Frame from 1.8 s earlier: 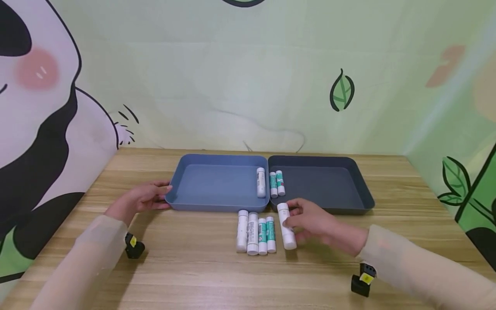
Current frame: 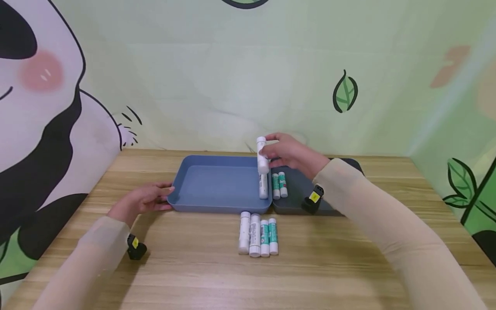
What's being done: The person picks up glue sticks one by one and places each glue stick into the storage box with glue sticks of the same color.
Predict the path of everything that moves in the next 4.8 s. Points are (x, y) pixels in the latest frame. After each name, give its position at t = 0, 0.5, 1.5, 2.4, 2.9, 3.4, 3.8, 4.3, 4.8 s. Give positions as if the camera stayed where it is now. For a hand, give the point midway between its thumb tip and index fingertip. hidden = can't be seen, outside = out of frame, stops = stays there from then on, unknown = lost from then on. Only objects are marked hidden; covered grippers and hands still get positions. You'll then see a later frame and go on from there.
white glue stick: (263, 155) (260, 167) (255, 177) (254, 180) stops
right hand: (257, 147) (256, 159) (250, 167) (249, 169) (252, 167) (265, 154) (277, 162) (281, 191) (282, 214)

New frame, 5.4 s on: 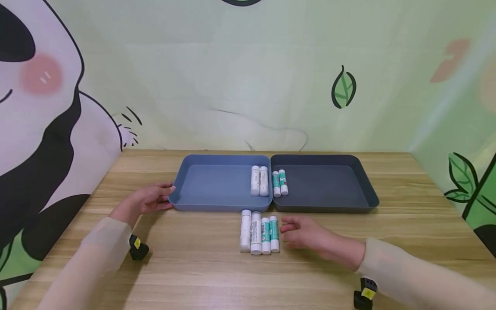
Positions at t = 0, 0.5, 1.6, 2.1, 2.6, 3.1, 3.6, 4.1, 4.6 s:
green and white glue stick: (274, 234) (274, 234) (277, 235) (279, 230) (291, 188) (301, 154) (298, 151) (297, 165) (293, 175)
right hand: (277, 223) (272, 221) (270, 222) (271, 217) (282, 177) (291, 147) (288, 146) (288, 158) (284, 169)

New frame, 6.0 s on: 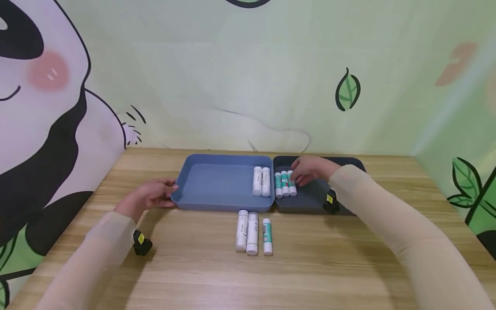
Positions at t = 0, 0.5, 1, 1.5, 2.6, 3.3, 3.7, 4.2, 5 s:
green and white glue stick: (267, 237) (267, 237) (267, 237) (267, 237) (267, 237) (267, 236) (268, 236) (271, 237) (277, 221)
right hand: (285, 173) (289, 155) (292, 151) (283, 177) (269, 218) (263, 219) (261, 223) (262, 224) (269, 207)

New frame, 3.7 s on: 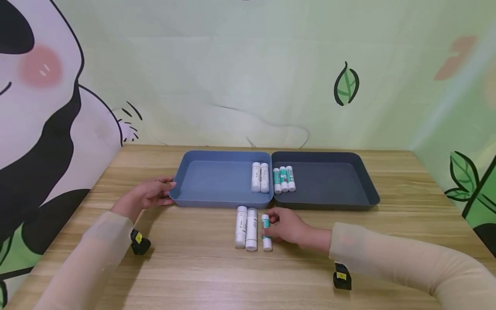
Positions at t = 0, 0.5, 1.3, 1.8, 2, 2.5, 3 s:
green and white glue stick: (267, 232) (270, 233) (276, 217) (282, 199) (287, 186) (297, 155) (300, 151)
right hand: (260, 219) (261, 220) (268, 203) (275, 185) (279, 173) (289, 146) (291, 143)

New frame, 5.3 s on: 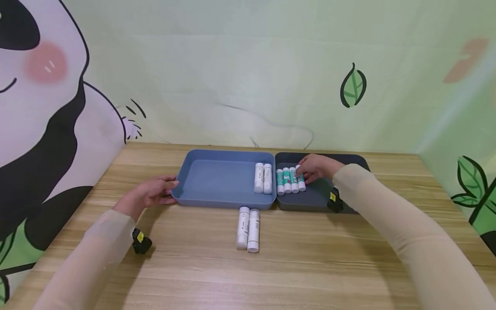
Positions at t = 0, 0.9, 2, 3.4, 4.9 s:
right hand: (290, 171) (292, 169) (284, 166) (258, 216) (252, 218)

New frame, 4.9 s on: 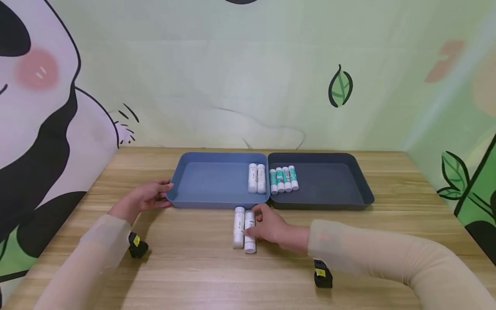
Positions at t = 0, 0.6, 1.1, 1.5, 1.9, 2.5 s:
white glue stick: (250, 232) (254, 234) (257, 229) (261, 204) (262, 173) (256, 156)
right hand: (246, 218) (248, 219) (251, 214) (257, 189) (258, 162) (254, 147)

